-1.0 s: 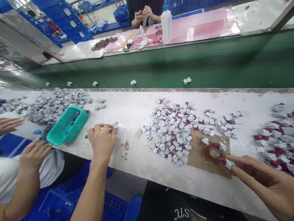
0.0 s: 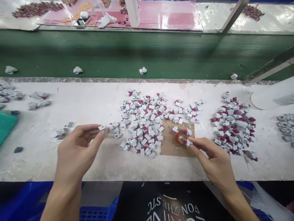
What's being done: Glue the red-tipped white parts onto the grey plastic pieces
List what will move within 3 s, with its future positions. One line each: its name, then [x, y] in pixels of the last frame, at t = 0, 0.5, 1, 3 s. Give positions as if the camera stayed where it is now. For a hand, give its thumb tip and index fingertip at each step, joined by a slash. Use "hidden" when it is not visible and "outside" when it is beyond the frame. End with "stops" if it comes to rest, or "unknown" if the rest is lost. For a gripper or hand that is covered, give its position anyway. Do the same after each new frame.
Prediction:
red-tipped white part: [187, 142] [203, 124] [195, 124] [155, 73]
grey plastic piece: [103, 129] [187, 119] [190, 120] [151, 74]
left hand: [105, 132]/[99, 128] [191, 124]/[190, 119] [195, 123]/[197, 121] [64, 131]/[52, 130]
right hand: [191, 145]/[187, 141] [208, 127]/[206, 120] [198, 124]/[198, 117] unknown

